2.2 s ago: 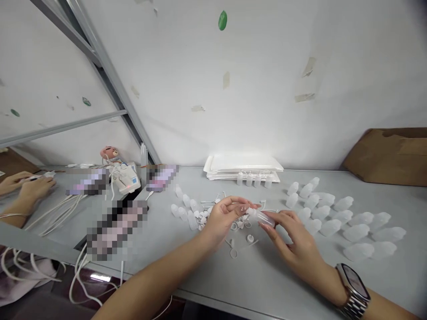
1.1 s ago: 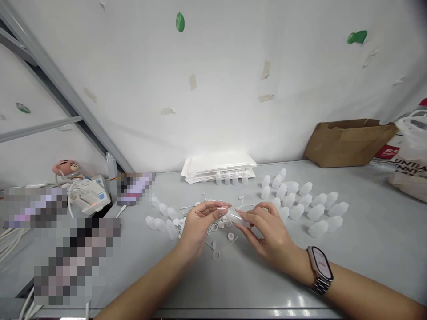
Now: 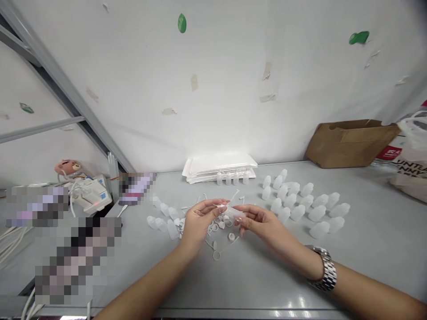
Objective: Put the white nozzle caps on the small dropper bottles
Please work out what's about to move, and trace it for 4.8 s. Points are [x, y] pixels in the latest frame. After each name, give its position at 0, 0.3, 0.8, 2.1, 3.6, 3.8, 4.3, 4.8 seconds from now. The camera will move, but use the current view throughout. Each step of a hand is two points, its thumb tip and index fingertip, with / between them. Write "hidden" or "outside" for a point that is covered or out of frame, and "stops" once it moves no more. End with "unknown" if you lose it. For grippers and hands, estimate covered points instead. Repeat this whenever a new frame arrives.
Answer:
translucent dropper bottle with white nozzle cap: [234, 213] [235, 215] [234, 216] [235, 206] [236, 219] [236, 219] [235, 219] [231, 224]
left hand: [225, 207]/[223, 201] [228, 212]/[227, 204] [225, 207]/[224, 202] [231, 212]/[232, 209] [219, 204]/[224, 206] [220, 205]/[223, 207] [220, 205]/[223, 207] [220, 203]/[224, 211]
right hand: [238, 215]/[233, 215] [241, 205]/[239, 232] [242, 208]/[239, 235] [243, 206]/[242, 217] [240, 227]/[232, 213] [240, 226]/[234, 214] [241, 227]/[233, 215] [237, 230]/[233, 221]

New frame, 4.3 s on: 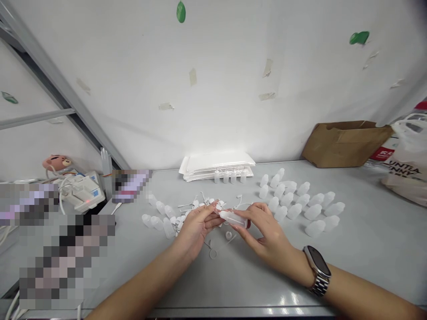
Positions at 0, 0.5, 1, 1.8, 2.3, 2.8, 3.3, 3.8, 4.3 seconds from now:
translucent dropper bottle with white nozzle cap: [233, 218] [229, 223] [226, 224] [233, 215] [210, 177] stops
translucent dropper bottle: [274, 204] [274, 204] [274, 204] [274, 204] [274, 204] [274, 204] [271, 202] [268, 199] [264, 196]
left hand: [217, 203]/[221, 205] [218, 202]/[221, 209] [220, 205]/[223, 211] [232, 214]/[231, 207] [210, 168]/[211, 169] [212, 172]/[213, 173] [207, 172]/[203, 165] [209, 195]/[209, 195] [223, 221]/[225, 215]
right hand: [238, 225]/[231, 214] [235, 229]/[231, 220] [232, 230]/[225, 221] [234, 221]/[233, 214] [242, 212]/[240, 200] [243, 211]/[240, 203] [268, 186]/[262, 182] [275, 198]/[279, 201] [265, 197]/[265, 198]

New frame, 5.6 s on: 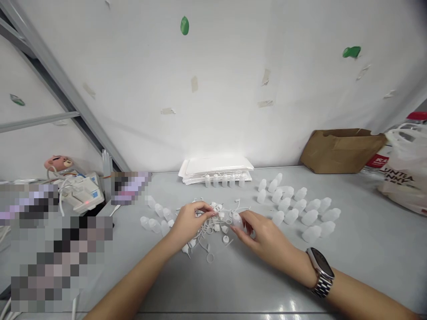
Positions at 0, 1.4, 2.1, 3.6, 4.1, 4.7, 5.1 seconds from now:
thin white cap tether with ring: [219, 212] [225, 213] [230, 201] [235, 208] [231, 209] [227, 205] [215, 206]
left hand: [217, 212]/[216, 215] [224, 213]/[222, 206] [221, 206]/[219, 204] [221, 207]/[232, 210] [224, 208]/[231, 211] [208, 194]/[221, 193] [218, 204]/[222, 197]
right hand: [236, 226]/[242, 230] [233, 230]/[229, 218] [231, 226]/[228, 212] [229, 219]/[230, 232] [227, 225]/[228, 230] [234, 213]/[229, 224] [235, 213]/[227, 221]

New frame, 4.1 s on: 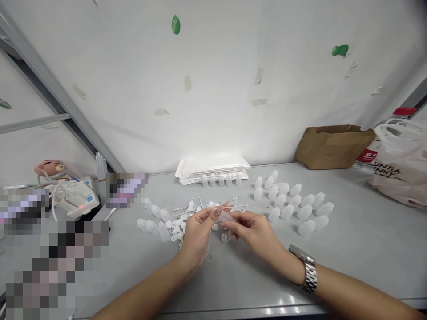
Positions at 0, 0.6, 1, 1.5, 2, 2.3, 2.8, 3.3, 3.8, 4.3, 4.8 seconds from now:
translucent dropper bottle: [226, 218] [227, 213] [228, 213] [224, 218] [224, 219] [223, 216] [226, 221] [222, 218] [223, 215] [236, 198] [235, 202]
thin white cap tether with ring: [228, 207] [223, 204] [212, 205] hidden hidden hidden hidden hidden hidden [231, 210] [230, 210]
left hand: [220, 207]/[228, 209] [205, 193]/[218, 192] [214, 203]/[219, 196] [218, 206]/[224, 206] [217, 207]/[225, 209] [214, 204]/[226, 208] [221, 211]/[231, 213] [216, 204]/[225, 208] [217, 203]/[224, 207] [217, 231]/[219, 225] [216, 221]/[215, 219]
right hand: [224, 223]/[225, 228] [231, 211]/[226, 222] [232, 211]/[224, 219] [222, 220]/[224, 232] [228, 217]/[225, 233] [222, 222]/[223, 227] [223, 222]/[227, 238] [223, 223]/[220, 224] [227, 217]/[222, 220] [243, 199]/[239, 208] [240, 201]/[237, 212]

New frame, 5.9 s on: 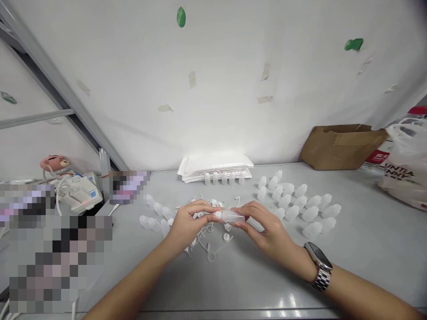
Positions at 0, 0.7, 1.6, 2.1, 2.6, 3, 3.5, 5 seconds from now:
thin white cap tether with ring: hidden [228, 223] [228, 223] [227, 223] [232, 203] [238, 225] [222, 233] [232, 199]
left hand: [219, 216]/[222, 211] [217, 213]/[223, 212] [217, 215]/[228, 216] [217, 213]/[223, 212] [215, 214]/[226, 214] [219, 214]/[222, 209] [217, 207]/[218, 205] [220, 208]/[218, 208]
right hand: [239, 223]/[232, 213] [234, 214]/[234, 214] [237, 205]/[241, 228] [236, 213]/[230, 211] [236, 207]/[231, 215] [236, 214]/[230, 207] [237, 226]/[233, 214] [233, 216]/[229, 221]

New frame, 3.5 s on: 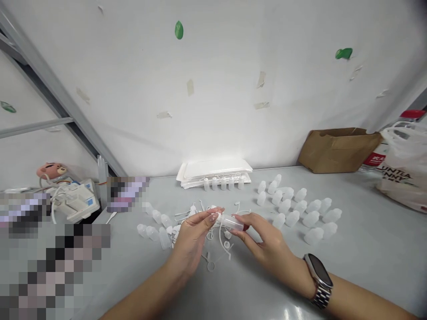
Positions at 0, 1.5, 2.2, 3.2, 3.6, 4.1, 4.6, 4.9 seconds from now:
translucent dropper bottle: [232, 223] [229, 223] [226, 224] [247, 208] [242, 220] [242, 222] stops
white nozzle cap: [218, 218] [220, 219] [221, 221] [232, 204] [228, 218] [227, 220] [226, 222] [225, 223]
thin white cap tether with ring: [222, 241] [232, 206] [217, 243] [225, 207] [223, 215] [222, 217] stops
right hand: [238, 234]/[233, 221] [233, 223]/[229, 228] [231, 225]/[238, 240] [247, 210]/[245, 207] [244, 225]/[241, 216] [244, 228]/[240, 220] [243, 229]/[239, 222] [240, 228]/[238, 223]

